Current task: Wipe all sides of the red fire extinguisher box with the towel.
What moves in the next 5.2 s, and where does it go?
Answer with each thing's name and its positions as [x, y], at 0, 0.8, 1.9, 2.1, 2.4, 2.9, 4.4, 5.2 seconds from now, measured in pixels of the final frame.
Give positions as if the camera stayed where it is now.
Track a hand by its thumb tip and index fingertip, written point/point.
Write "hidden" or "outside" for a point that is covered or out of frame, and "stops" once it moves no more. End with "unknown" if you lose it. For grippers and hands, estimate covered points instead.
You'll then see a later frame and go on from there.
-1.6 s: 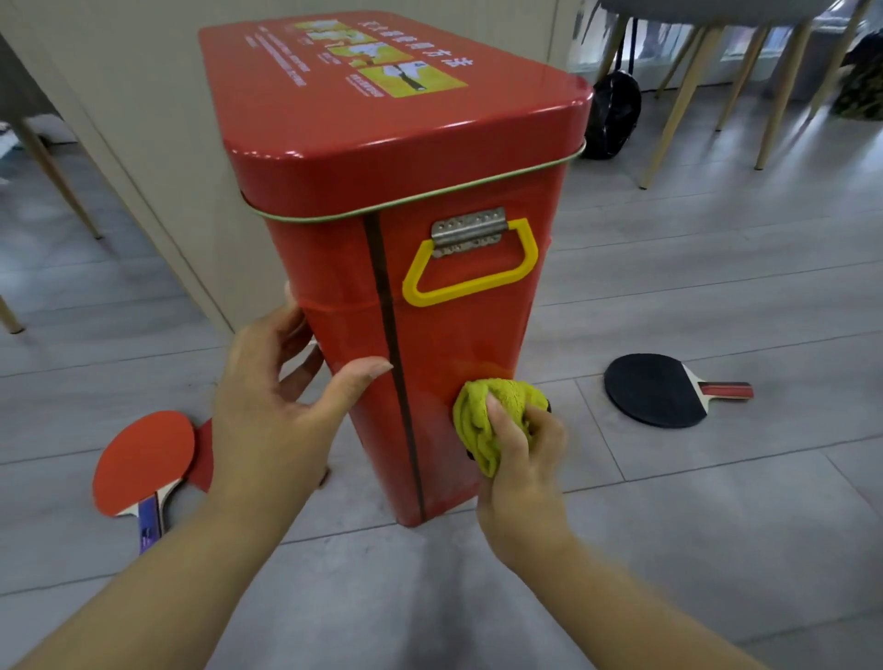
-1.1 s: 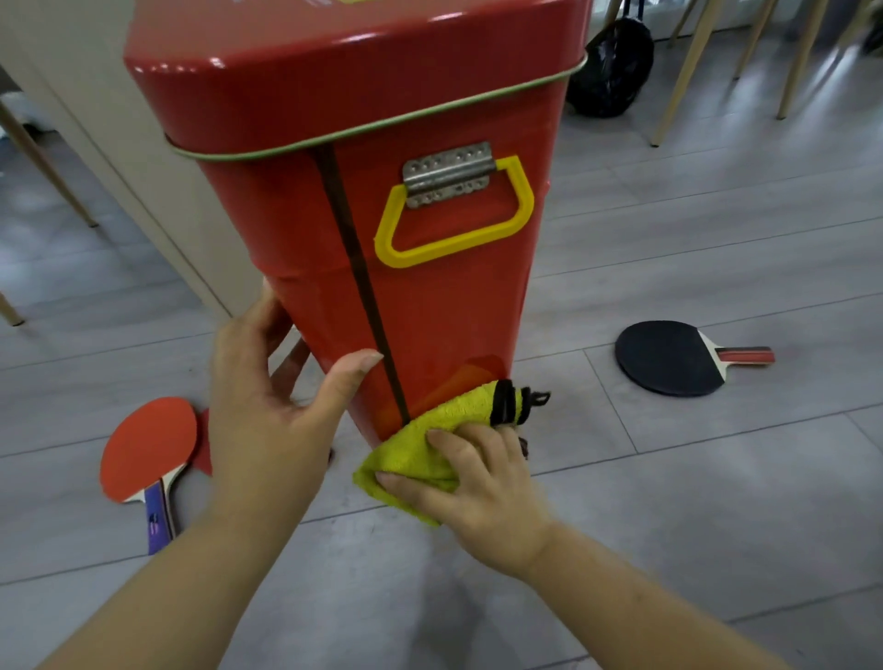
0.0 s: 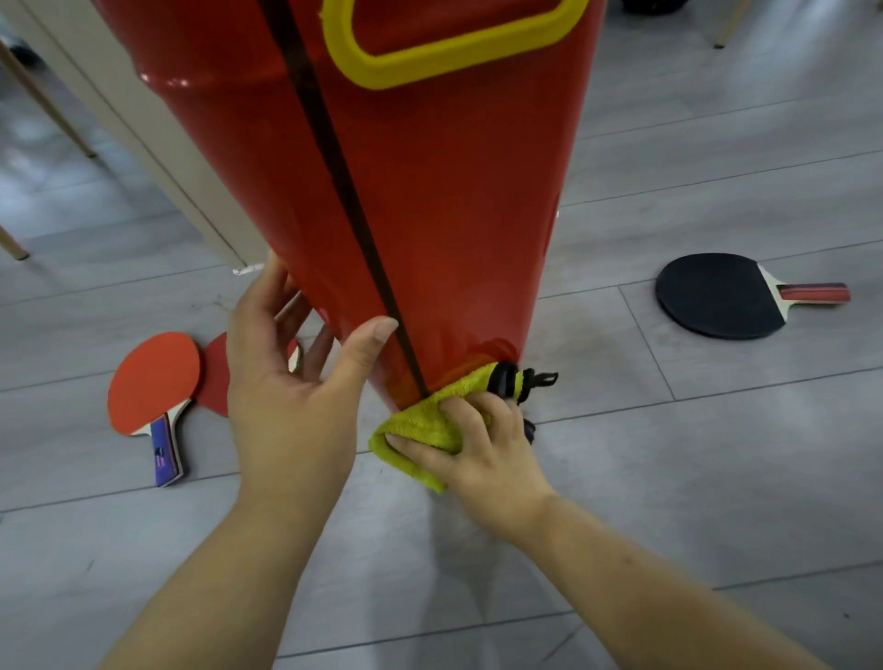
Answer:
red fire extinguisher box: [407, 180] [407, 180] [407, 180] [407, 180] [407, 180] [407, 180] [381, 114] [376, 155]
yellow-green towel: [441, 421] [445, 429] [461, 443] [466, 440] [560, 413] hidden outside outside
left hand: [382, 320]/[296, 254] [394, 366]/[351, 331] [395, 366]/[359, 329] [364, 371]/[344, 329] [310, 344]/[320, 339] unknown
right hand: [428, 436]/[395, 420] [449, 453]/[451, 407] [475, 468]/[428, 439] [489, 462]/[455, 417] [551, 427]/[546, 372] unknown

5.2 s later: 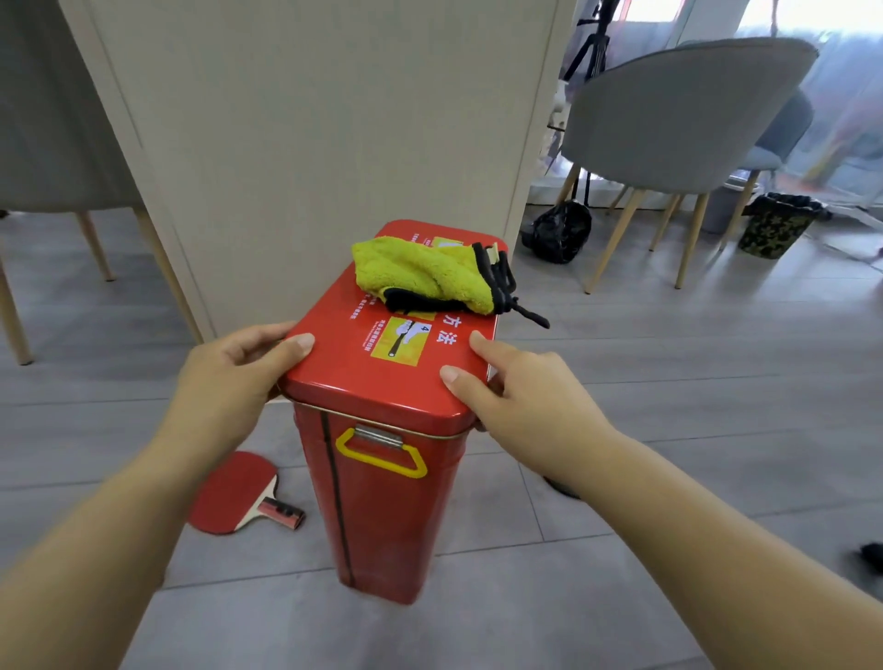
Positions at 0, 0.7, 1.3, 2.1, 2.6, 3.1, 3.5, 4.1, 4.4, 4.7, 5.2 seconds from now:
red fire extinguisher box: [393, 414] [402, 427] [400, 416] [405, 381] [397, 354] [394, 351] [390, 336] [381, 331] [381, 325] stops
left hand: [307, 337]/[310, 324] [389, 354]/[319, 349] [386, 376]/[364, 370] [334, 314]/[332, 304] [306, 268]/[290, 264] [311, 269]/[285, 253] [301, 241]/[287, 221] [277, 220]/[273, 211] [277, 216]/[273, 204] [284, 212]/[283, 202] [275, 206]/[272, 209]
right hand: [445, 363]/[466, 324] [496, 234]/[489, 236] [473, 249]/[458, 239] [528, 262]/[522, 247] [502, 249]/[505, 240] [492, 238]/[490, 230] [490, 235]/[492, 226] [464, 229]/[477, 220] stops

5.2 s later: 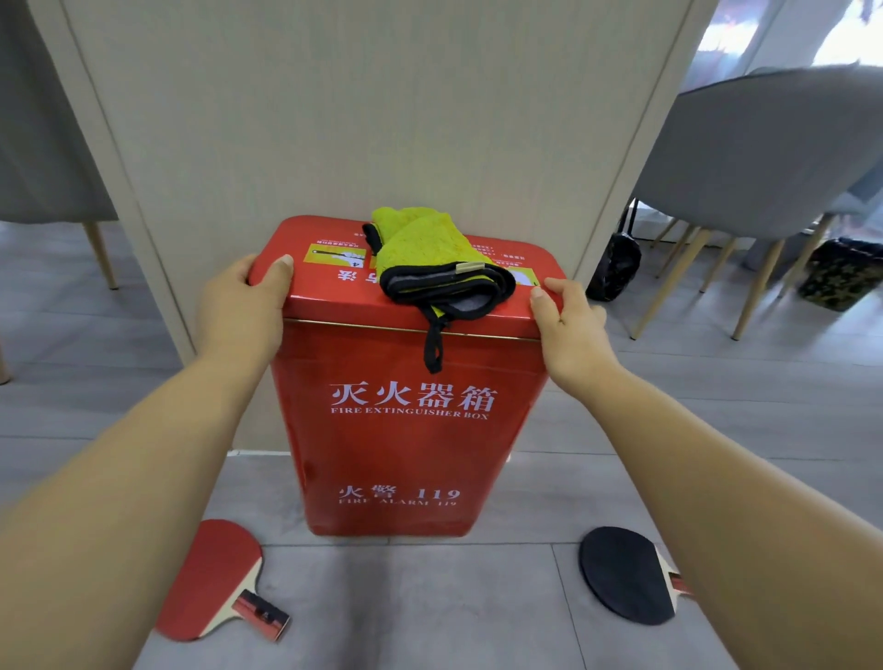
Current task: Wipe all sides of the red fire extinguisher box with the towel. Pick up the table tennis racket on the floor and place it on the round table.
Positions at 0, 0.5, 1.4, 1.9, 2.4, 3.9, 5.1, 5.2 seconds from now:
red fire extinguisher box: [407, 380] [400, 438] stops
orange racket with blue handle: [101, 576] [101, 576] [101, 576] [88, 580] [143, 555] [223, 608] [501, 592] [522, 577]
red racket with red-black handle: [214, 579] [214, 579] [214, 579] [214, 579] [214, 579] [164, 598] [541, 636] [560, 620]
left hand: [280, 248]/[278, 249] [226, 316]/[215, 350] outside [118, 668]/[77, 669] [170, 626]/[164, 637] [254, 659]/outside [460, 665]/[455, 655] [486, 648]/[483, 639]
right hand: [537, 287]/[544, 279] [546, 322]/[561, 297] [209, 653]/[209, 651] [276, 641]/[278, 637] [315, 612]/[319, 603] [391, 645]/[393, 638] [613, 627]/[616, 624] [647, 629]/[648, 624]

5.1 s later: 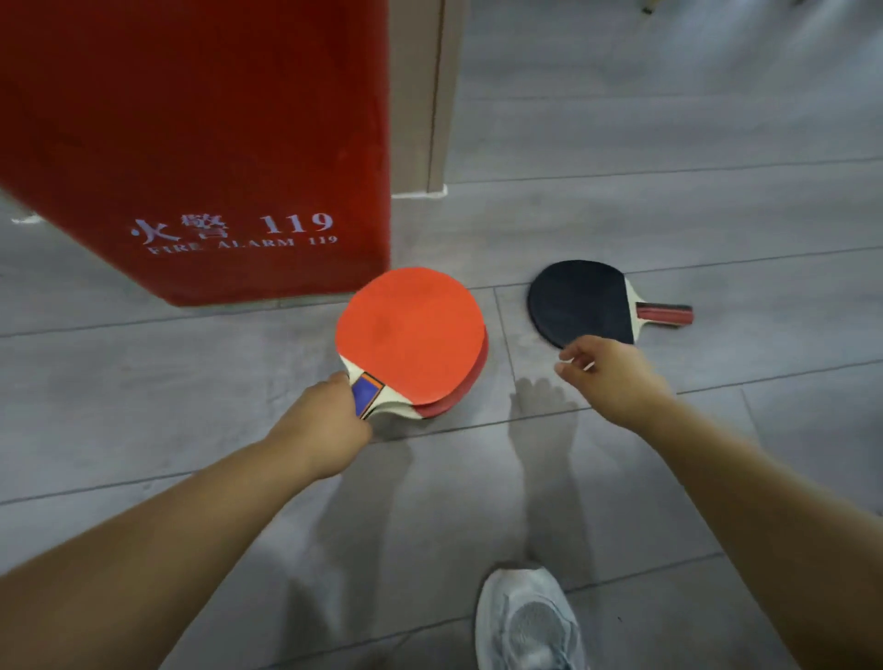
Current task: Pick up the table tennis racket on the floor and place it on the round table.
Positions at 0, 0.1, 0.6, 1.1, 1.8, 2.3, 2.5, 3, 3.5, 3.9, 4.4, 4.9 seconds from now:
orange racket with blue handle: [410, 338] [441, 319] [495, 288] [460, 325] [409, 339] hidden hidden hidden hidden hidden hidden hidden
red racket with red-black handle: [466, 378] [488, 363] [522, 337] [500, 371] [479, 420] [797, 211] outside hidden hidden hidden hidden hidden
black and red two-sided racket: [584, 304] [584, 304] [588, 311] [580, 343] [593, 365] outside hidden hidden hidden hidden hidden hidden
left hand: [357, 417]/[347, 408] [392, 397]/[385, 389] [454, 354]/[447, 343] [421, 401]/[416, 391] [346, 447]/[333, 431] unknown
right hand: [555, 360]/[561, 358] [598, 359]/[602, 354] [663, 336]/[664, 292] [616, 402]/[632, 411] [583, 438]/[576, 437] unknown

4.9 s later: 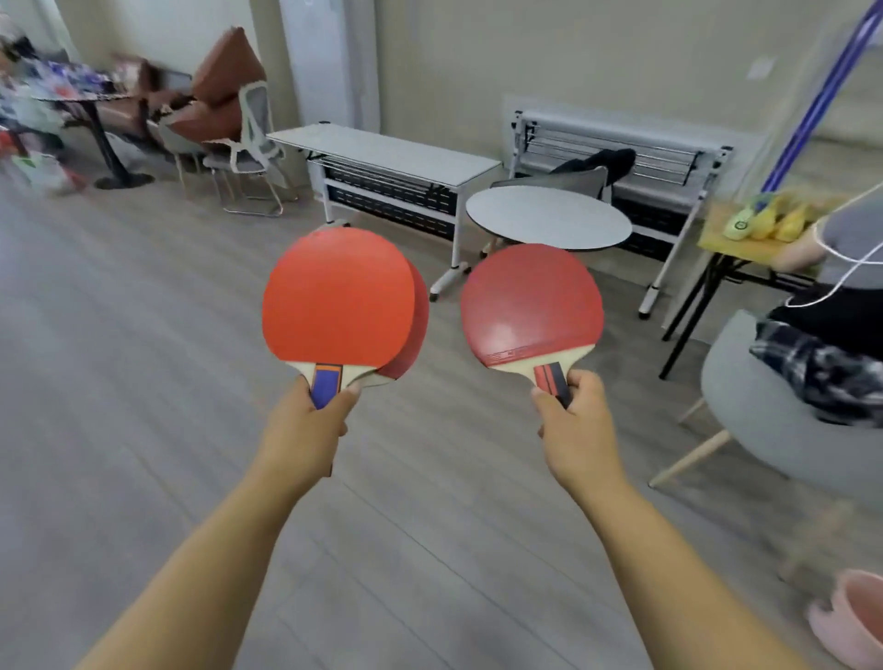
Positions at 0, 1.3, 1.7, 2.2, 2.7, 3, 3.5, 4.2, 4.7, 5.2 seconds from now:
orange racket with blue handle: [338, 304] [496, 168] [514, 172] [515, 194] [511, 192] [516, 197] [516, 196] [499, 206] stops
red racket with red-black handle: [414, 332] [517, 186] [531, 187] [531, 205] [526, 201] [512, 209] [511, 208] hidden hidden hidden
black and red two-sided racket: [533, 309] [574, 199] [583, 203] [575, 215] [566, 212] [564, 212] [556, 208] [515, 198] stops
left hand: [355, 384]/[338, 398] [492, 195]/[485, 196] [509, 194]/[504, 192] [514, 206]/[503, 206] [504, 208]/[500, 203] [506, 211]/[500, 207] [507, 210]/[501, 207] [500, 204]/[499, 204] [494, 195]/[494, 197] [498, 188]/[496, 191]
right hand: [533, 384]/[550, 376] [568, 206]/[573, 207] [581, 203]/[585, 205] [576, 211]/[578, 215] [562, 209]/[564, 213] [560, 209]/[561, 213] [550, 205]/[550, 209] [505, 198]/[506, 200] [509, 196]/[513, 198] [518, 202]/[525, 209]

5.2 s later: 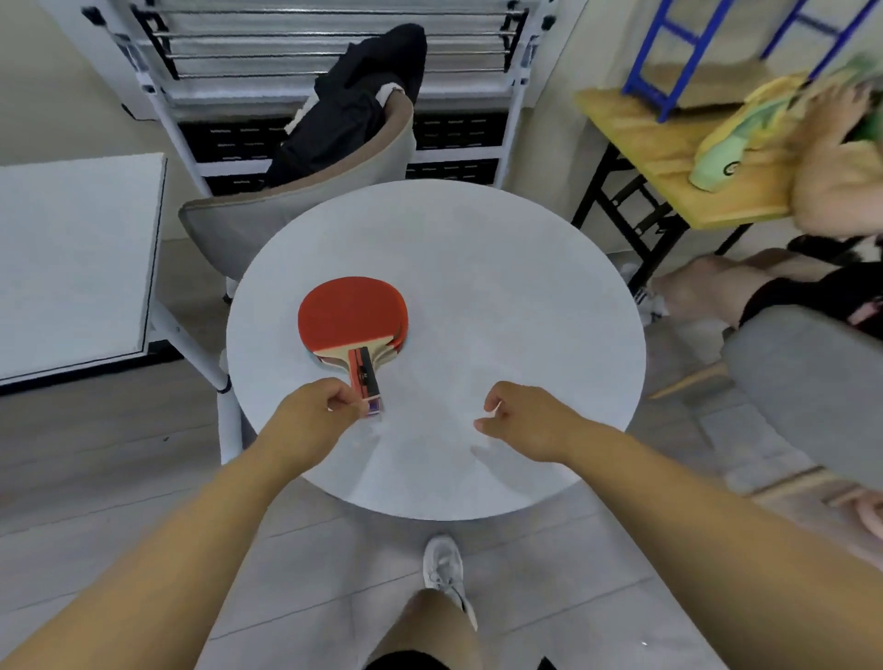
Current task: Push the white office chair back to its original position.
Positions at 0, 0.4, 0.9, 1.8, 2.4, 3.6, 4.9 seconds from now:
left hand: [362, 398]/[362, 410] [543, 475]/[526, 477] outside unknown
right hand: [475, 419]/[486, 408] [645, 542]/[657, 527] outside unknown

